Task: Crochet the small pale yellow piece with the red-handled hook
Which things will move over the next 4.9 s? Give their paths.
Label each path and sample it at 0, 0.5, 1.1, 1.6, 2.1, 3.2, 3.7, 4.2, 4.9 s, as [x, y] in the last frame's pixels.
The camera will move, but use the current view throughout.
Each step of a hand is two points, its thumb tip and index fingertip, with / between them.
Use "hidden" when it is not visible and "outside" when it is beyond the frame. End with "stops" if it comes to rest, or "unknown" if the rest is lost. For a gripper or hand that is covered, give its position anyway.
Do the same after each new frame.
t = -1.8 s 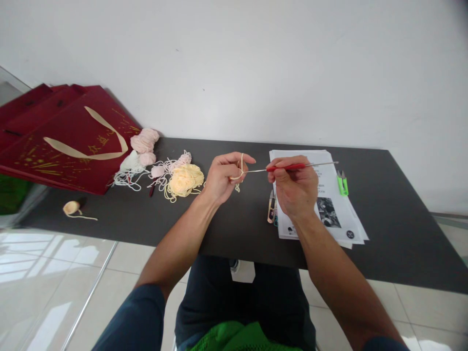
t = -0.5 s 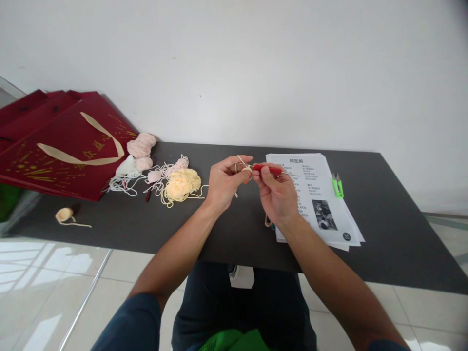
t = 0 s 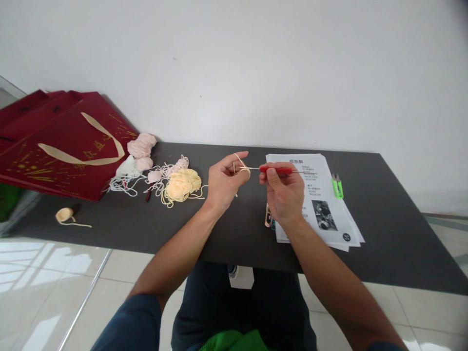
red-handled crochet hook: [276, 169] [283, 173] [272, 189] [265, 183] [277, 182] [277, 167] [270, 169] stops
left hand: [251, 172]/[248, 153] [248, 170]/[244, 153] [242, 167]/[238, 154] [244, 163]/[242, 148] [246, 170]/[246, 155] [253, 171]/[252, 163] [253, 172]/[252, 156] [253, 169]/[247, 151] [250, 167]/[246, 151]
right hand: [266, 168]/[271, 168] [270, 171]/[276, 171] [260, 183]/[259, 179] [254, 182]/[254, 176] [264, 178]/[267, 176] [271, 164]/[272, 165] [266, 165]/[267, 166] [265, 166]/[267, 166] [264, 170]/[267, 166]

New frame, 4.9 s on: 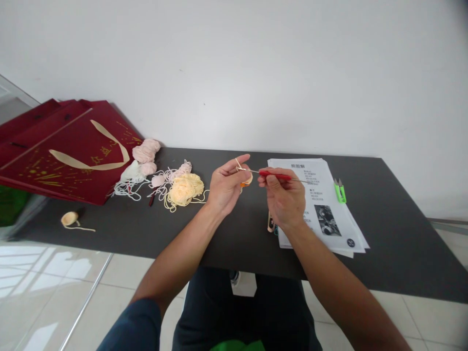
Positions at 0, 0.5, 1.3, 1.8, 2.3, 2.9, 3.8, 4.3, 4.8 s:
red-handled crochet hook: [276, 175] [286, 174] [285, 177] [273, 174] [272, 175] [284, 178] [282, 181] [273, 184] [267, 192]
left hand: [253, 172]/[249, 157] [252, 176]/[250, 158] [244, 181]/[253, 170] [258, 178]/[256, 168] [257, 176]/[252, 161] [252, 173]/[247, 158] [248, 170]/[241, 159] [244, 168]/[236, 158] [245, 167]/[234, 155]
right hand: [267, 175]/[270, 172] [275, 174]/[281, 173] [275, 178]/[281, 175] [269, 173]/[270, 172] [267, 172]/[270, 172] [274, 175]/[280, 175] [270, 176]/[275, 176] [263, 180]/[269, 176] [254, 188]/[257, 179]

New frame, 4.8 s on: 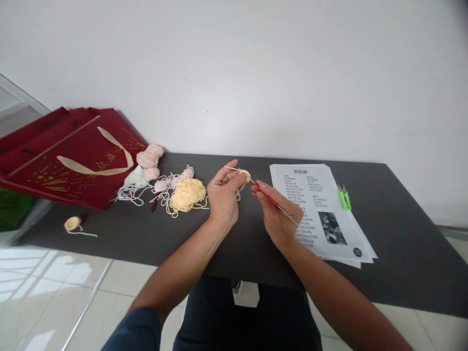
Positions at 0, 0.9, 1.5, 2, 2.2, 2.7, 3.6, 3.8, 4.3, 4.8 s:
red-handled crochet hook: [270, 199] [284, 187] [293, 183] [292, 187] [292, 184] [280, 179] [279, 182] [278, 184] [273, 198] [279, 182]
small pale yellow crochet piece: [245, 176] [251, 185] [250, 190] [245, 195] [246, 194] [252, 183] [254, 184] [253, 184] stops
left hand: [247, 173]/[236, 161] [252, 181]/[248, 164] [253, 187]/[257, 172] [249, 192]/[256, 181] [250, 190]/[254, 181] [257, 181]/[254, 174] [257, 179]/[253, 167] [257, 179]/[252, 167] [255, 176]/[247, 161] [256, 181]/[252, 162]
right hand: [257, 195]/[260, 186] [271, 187]/[274, 185] [279, 181]/[286, 181] [278, 187]/[286, 186] [282, 182]/[287, 183] [275, 176]/[276, 177] [271, 176]/[273, 177] [270, 178]/[272, 178] [261, 191]/[261, 183] [272, 181]/[274, 178]

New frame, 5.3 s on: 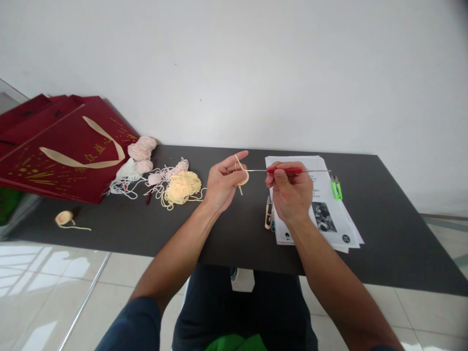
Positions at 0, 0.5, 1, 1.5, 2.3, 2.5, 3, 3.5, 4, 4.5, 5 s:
red-handled crochet hook: [285, 171] [285, 174] [281, 173] [267, 174] [282, 177] [283, 176] [283, 179] [284, 178] [281, 180] [272, 188] [273, 182]
small pale yellow crochet piece: [244, 176] [238, 181] [237, 185] [247, 176] [245, 174] [244, 174] [244, 174] [245, 172] [244, 172] [241, 171] [238, 168]
left hand: [250, 174]/[248, 153] [244, 180]/[252, 161] [242, 182]/[250, 174] [255, 176]/[254, 159] [250, 173]/[246, 155] [249, 172]/[245, 155] [248, 171]/[244, 156] [247, 169]/[243, 157] [246, 169]/[241, 157] [244, 168]/[237, 156] [240, 166]/[232, 156]
right hand: [275, 168]/[279, 169] [274, 174]/[279, 173] [276, 170]/[277, 173] [265, 169]/[265, 172] [273, 171]/[276, 174] [275, 171]/[278, 175] [272, 174]/[277, 175] [273, 174]/[278, 175] [270, 176]/[275, 175] [260, 185]/[262, 183] unknown

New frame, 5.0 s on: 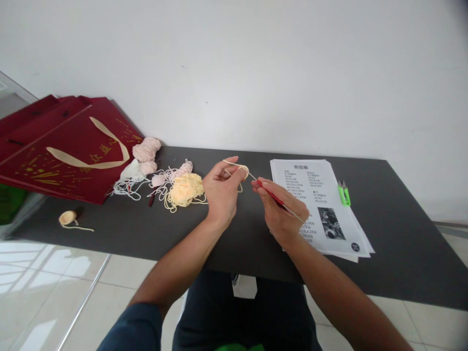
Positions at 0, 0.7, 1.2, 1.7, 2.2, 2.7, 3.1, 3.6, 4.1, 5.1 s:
red-handled crochet hook: [282, 187] [283, 180] [290, 183] [295, 178] [285, 176] [280, 176] [278, 178] [279, 178] [274, 189] [291, 180]
small pale yellow crochet piece: [244, 172] [251, 179] [251, 179] [250, 186] [254, 180] [252, 179] [253, 181] [252, 179] [249, 175] [247, 178]
left hand: [246, 169]/[238, 159] [255, 177]/[252, 158] [249, 178]/[256, 162] [252, 182]/[257, 168] [259, 178]/[257, 169] [258, 177]/[256, 165] [260, 178]/[258, 161] [257, 177]/[255, 154] [254, 170]/[251, 156] [252, 179]/[253, 158]

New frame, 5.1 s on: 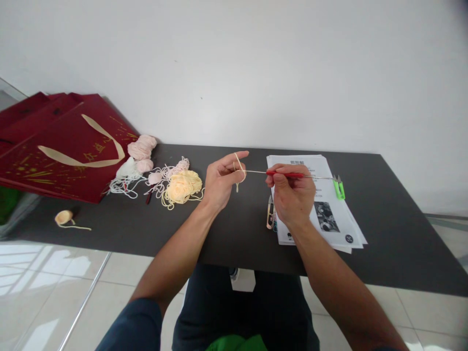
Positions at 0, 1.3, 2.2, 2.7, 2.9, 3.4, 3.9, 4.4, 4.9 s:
red-handled crochet hook: [285, 175] [271, 172] [283, 176] [283, 177] [281, 180] [266, 191] [276, 177] [283, 179] [290, 175]
left hand: [248, 174]/[248, 153] [255, 174]/[254, 161] [248, 171]/[245, 153] [248, 170]/[244, 155] [246, 169]/[243, 157] [246, 165]/[237, 154] [251, 170]/[246, 151] [248, 173]/[247, 157] [249, 177]/[250, 162]
right hand: [275, 171]/[280, 172] [269, 169]/[268, 169] [273, 172]/[278, 173] [272, 173]/[277, 173] [268, 175]/[273, 174] [254, 189]/[254, 182] [265, 176]/[268, 172] [272, 175]/[275, 175] [277, 171]/[284, 173]

